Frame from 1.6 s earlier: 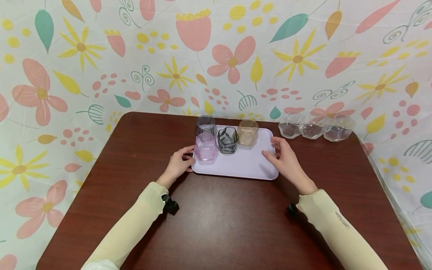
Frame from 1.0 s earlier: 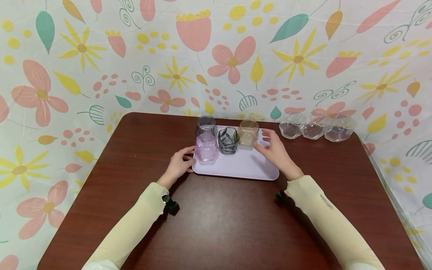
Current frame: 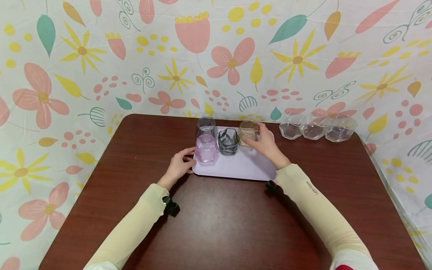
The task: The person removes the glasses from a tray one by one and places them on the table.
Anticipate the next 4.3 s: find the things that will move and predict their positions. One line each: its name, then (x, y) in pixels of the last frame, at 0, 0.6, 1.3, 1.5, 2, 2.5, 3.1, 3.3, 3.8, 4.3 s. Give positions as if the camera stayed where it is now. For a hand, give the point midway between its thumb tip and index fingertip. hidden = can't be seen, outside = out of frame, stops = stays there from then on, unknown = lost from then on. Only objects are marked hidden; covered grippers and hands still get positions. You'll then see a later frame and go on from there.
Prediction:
amber faceted glass: (249, 135) (250, 135) (255, 139) (258, 141) (271, 145) (286, 148) (306, 151) (313, 153) (332, 154) (345, 152)
right hand: (256, 130) (257, 130) (263, 135) (267, 137) (279, 142) (294, 144) (315, 147) (322, 147) (341, 149) (356, 147)

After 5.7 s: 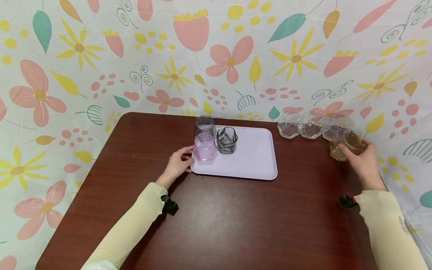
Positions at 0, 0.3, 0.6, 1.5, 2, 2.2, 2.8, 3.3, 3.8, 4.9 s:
right hand: (359, 143) (361, 146) (363, 148) (355, 152) (335, 149) (326, 148) (295, 146) (273, 146) (255, 142) (235, 136)

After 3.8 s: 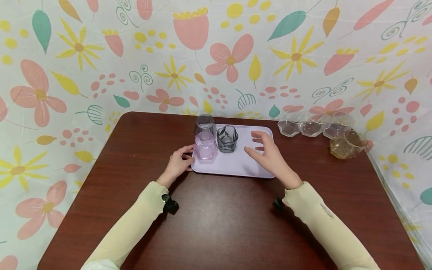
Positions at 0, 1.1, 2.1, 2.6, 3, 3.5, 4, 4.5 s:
dark twisted glass: (227, 139) (227, 139) (229, 140) (233, 144) (241, 148) (252, 151) (266, 152) (282, 151)
right hand: (255, 141) (236, 135) (235, 136) (240, 141) (247, 145) (259, 149) (273, 150) (290, 148)

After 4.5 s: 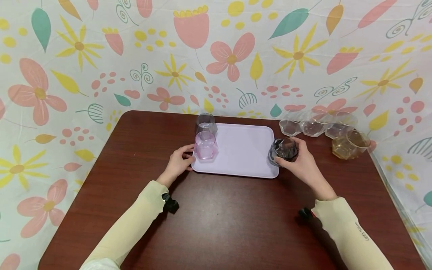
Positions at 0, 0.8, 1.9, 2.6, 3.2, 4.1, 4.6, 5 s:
dark twisted glass: (283, 151) (310, 149) (319, 146) stops
right hand: (291, 148) (320, 144) (333, 139) (332, 140) (332, 139) (336, 147) (319, 147) (300, 147)

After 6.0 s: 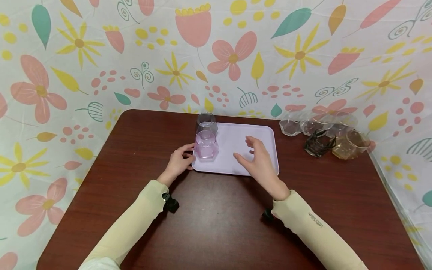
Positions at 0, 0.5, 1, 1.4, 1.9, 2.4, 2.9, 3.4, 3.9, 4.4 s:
pink faceted glass: (207, 146) (207, 146) (207, 146) (207, 145) (208, 145) (210, 146) (221, 151) (241, 152) (262, 150) (283, 144)
right hand: (248, 146) (226, 145) (217, 144) (214, 143) (215, 143) (217, 143) (228, 148) (250, 149) (270, 147) (291, 140)

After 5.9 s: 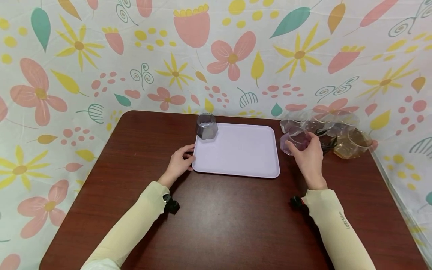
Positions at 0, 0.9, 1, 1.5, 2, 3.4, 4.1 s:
right hand: (306, 137) (309, 138) (311, 138) (309, 138) (279, 137) (220, 123) (213, 122)

